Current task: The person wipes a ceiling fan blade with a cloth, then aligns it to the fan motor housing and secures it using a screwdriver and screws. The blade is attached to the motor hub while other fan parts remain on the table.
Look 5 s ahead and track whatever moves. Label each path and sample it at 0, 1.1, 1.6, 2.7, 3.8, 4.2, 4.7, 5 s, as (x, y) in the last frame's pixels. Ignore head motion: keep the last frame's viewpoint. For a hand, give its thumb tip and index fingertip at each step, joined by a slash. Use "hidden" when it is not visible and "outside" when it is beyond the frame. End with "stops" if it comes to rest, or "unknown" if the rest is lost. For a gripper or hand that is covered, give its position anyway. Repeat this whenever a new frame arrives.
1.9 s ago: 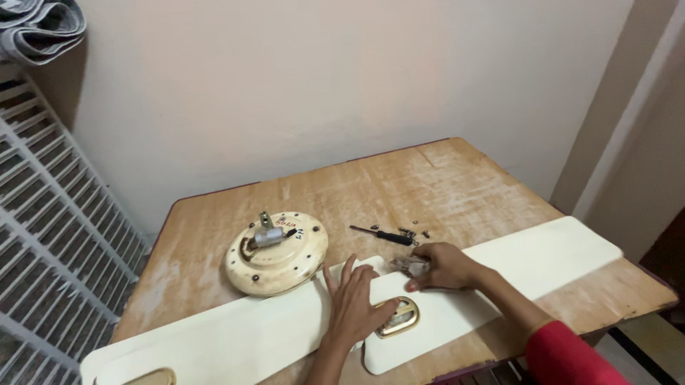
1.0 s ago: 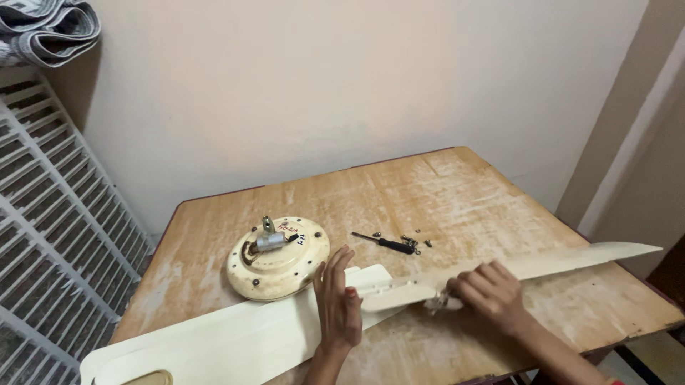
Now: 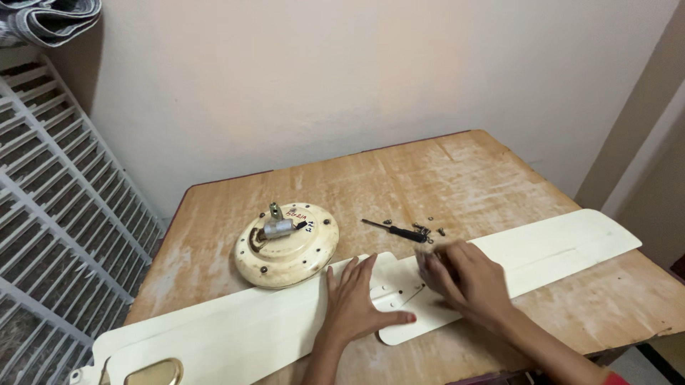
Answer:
crumpled grey-brown cloth: (427, 262) (405, 287) (385, 327) (379, 271) (374, 275) (418, 301) (410, 291) (394, 302)
left hand: (411, 325)/(368, 258) (397, 351)/(359, 270) (379, 282)/(361, 268) (405, 335)/(362, 266) (397, 345)/(356, 260) stops
right hand: (435, 264)/(438, 257) (418, 296)/(396, 285) (378, 321)/(371, 308) (382, 283)/(377, 265) (372, 300)/(366, 282) (429, 312)/(404, 291) (418, 308)/(403, 275) (406, 323)/(385, 293)

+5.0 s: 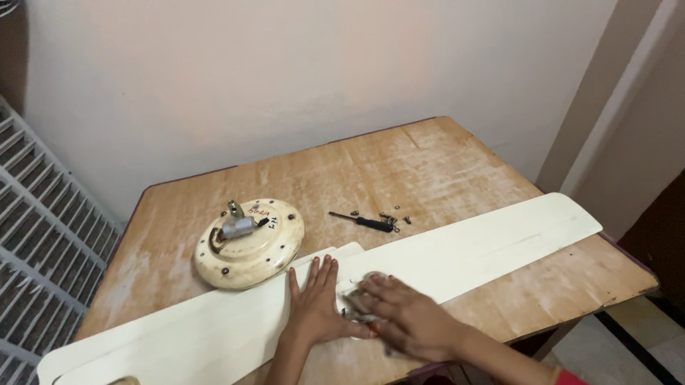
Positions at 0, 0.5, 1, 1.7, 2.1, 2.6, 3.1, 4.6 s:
crumpled grey-brown cloth: (362, 302) (436, 242) (364, 269) (396, 258) (490, 215) (448, 247) (565, 210) (529, 226)
left hand: (370, 341)/(328, 261) (378, 343)/(329, 261) (374, 345)/(329, 265) (419, 318)/(382, 241) (421, 315)/(388, 251) (464, 253)/(417, 226) (487, 283)/(448, 234) (507, 273)/(483, 228)
right hand: (374, 322)/(353, 293) (436, 254)/(424, 241) (372, 279)/(362, 258) (392, 271)/(385, 250) (501, 223)/(495, 217) (445, 268)/(436, 247) (565, 216)/(570, 210) (527, 233)/(550, 226)

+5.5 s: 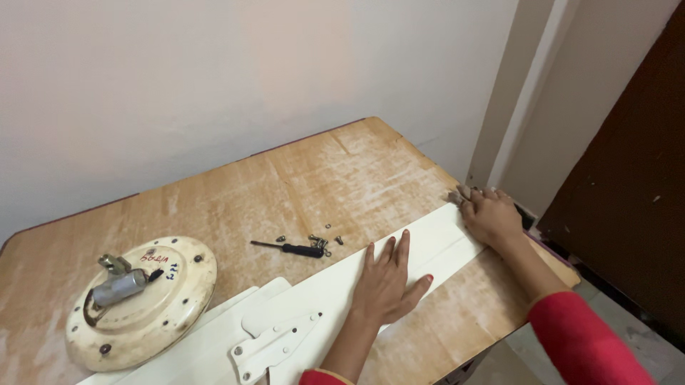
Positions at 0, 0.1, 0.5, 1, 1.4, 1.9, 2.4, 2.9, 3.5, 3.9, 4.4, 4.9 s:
crumpled grey-brown cloth: (460, 197) (447, 199) (458, 200) (473, 202) (408, 276) (468, 197) (422, 225) (368, 258) (276, 347) (396, 249) (298, 302) (349, 274)
left hand: (431, 279)/(401, 230) (432, 273)/(400, 226) (429, 267)/(388, 218) (416, 259)/(406, 245) (393, 244)/(397, 230) (397, 248)/(395, 232) (404, 257)/(398, 238) (318, 359)/(282, 299) (302, 346)/(269, 289) (313, 354)/(277, 299) (314, 361)/(285, 309) (370, 336)/(330, 278)
right hand: (465, 198)/(470, 191) (450, 207)/(452, 201) (391, 285)/(380, 264) (474, 207)/(494, 199) (400, 289)/(410, 258) (470, 204)/(476, 191) (379, 277)/(375, 253) (375, 266)/(379, 241) (285, 384)/(276, 337) (399, 258)/(401, 241) (315, 317)/(306, 285) (362, 291)/(359, 259)

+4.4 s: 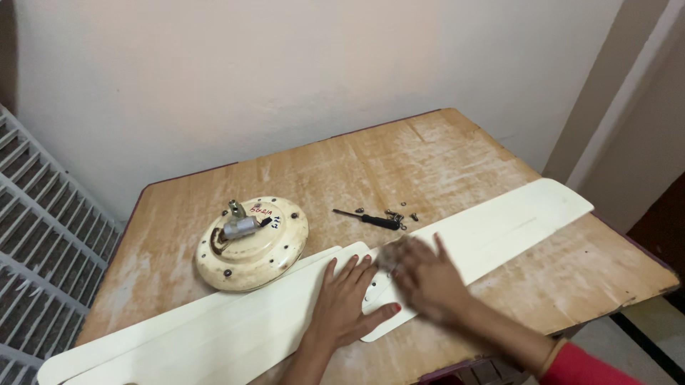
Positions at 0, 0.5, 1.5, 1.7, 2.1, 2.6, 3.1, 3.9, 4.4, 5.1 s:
crumpled grey-brown cloth: (390, 257) (433, 242) (493, 241) (454, 297) (469, 271) (439, 239) (351, 199) (332, 173) (338, 181) (338, 181)
left hand: (399, 310)/(372, 265) (451, 299)/(414, 245) (461, 280)/(442, 246) (456, 274)/(440, 254) (427, 294)/(406, 272) (406, 287)/(385, 260) (371, 260)/(362, 248) (350, 246)/(331, 225) (330, 236)/(324, 228) (316, 260)/(317, 259)
right hand: (398, 276)/(391, 249) (442, 261)/(440, 233) (501, 261)/(494, 242) (451, 299)/(461, 286) (482, 268)/(476, 283) (449, 257)/(454, 249) (356, 210)/(361, 199) (338, 162)/(342, 146) (357, 267)/(354, 248) (382, 344)/(349, 290)

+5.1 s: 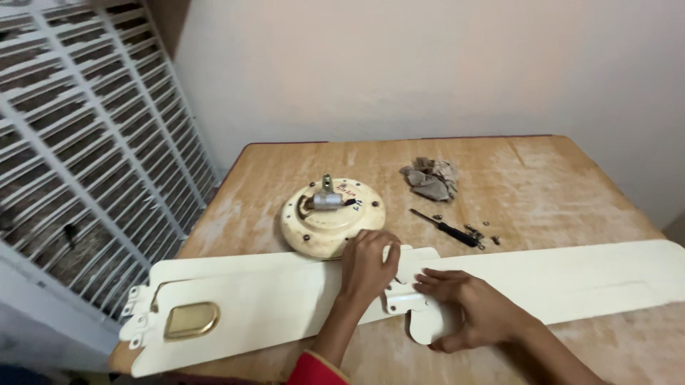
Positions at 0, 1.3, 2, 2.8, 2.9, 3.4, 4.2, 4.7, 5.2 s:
cream fan blade: (546, 284) (558, 291) (544, 278) (538, 302) (538, 306) (482, 297) stops
stacked pair of cream fan blades: (278, 302) (271, 308) (265, 306) (267, 311) (269, 312) (284, 300) stops
round cream fan motor housing: (333, 218) (333, 218) (333, 218) (333, 218) (333, 218) (333, 218) (346, 214) (382, 226) (387, 224)
left hand: (394, 246)/(395, 245) (411, 270)/(407, 274) (391, 266)/(392, 256) (372, 271)/(366, 273) (371, 273)/(367, 274) (328, 174)/(315, 163) (355, 171)/(353, 180) (397, 180)/(393, 191) (394, 201)/(364, 175)
right hand: (442, 348)/(420, 285) (448, 321)/(439, 292) (413, 267)/(417, 258) (377, 280)/(385, 271) (377, 283)/(386, 276) (387, 248)/(391, 246) (384, 224)/(390, 225) (430, 210)/(426, 249) (436, 201)/(443, 206)

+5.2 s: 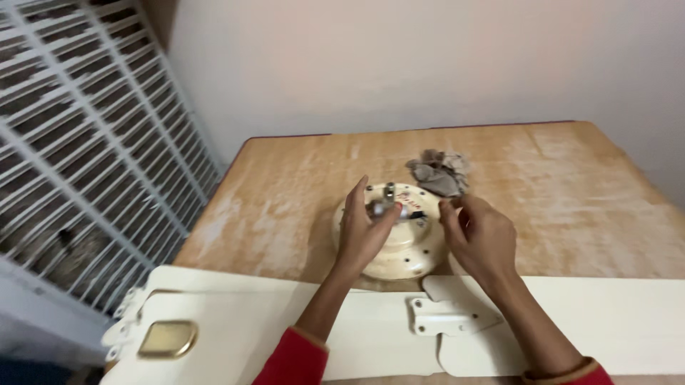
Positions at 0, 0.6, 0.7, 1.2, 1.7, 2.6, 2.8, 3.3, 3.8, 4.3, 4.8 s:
stacked pair of cream fan blades: (268, 329) (248, 333) (246, 331) (246, 330) (244, 325) (228, 315) (228, 311) (225, 306) (197, 263) (357, 173) (522, 192)
left hand: (396, 207)/(364, 179) (161, 275)/(92, 262) (156, 285)/(96, 275) (189, 288)/(150, 274) outside/(260, 306) (179, 337)/(107, 355) (182, 350)/(137, 368) (190, 300)/(184, 293) (160, 232)/(152, 212) (363, 186)/(320, 128) (516, 217)/(489, 179)
right hand: (443, 208)/(451, 213) (312, 320)/(321, 286) (310, 319)/(318, 282) (297, 311)/(320, 295) (293, 306)/(312, 293) (293, 295)/(310, 289) (287, 294)/(302, 289) (278, 299)/(287, 283) (265, 269)/(267, 252) (397, 179)/(394, 169) (560, 199)/(566, 190)

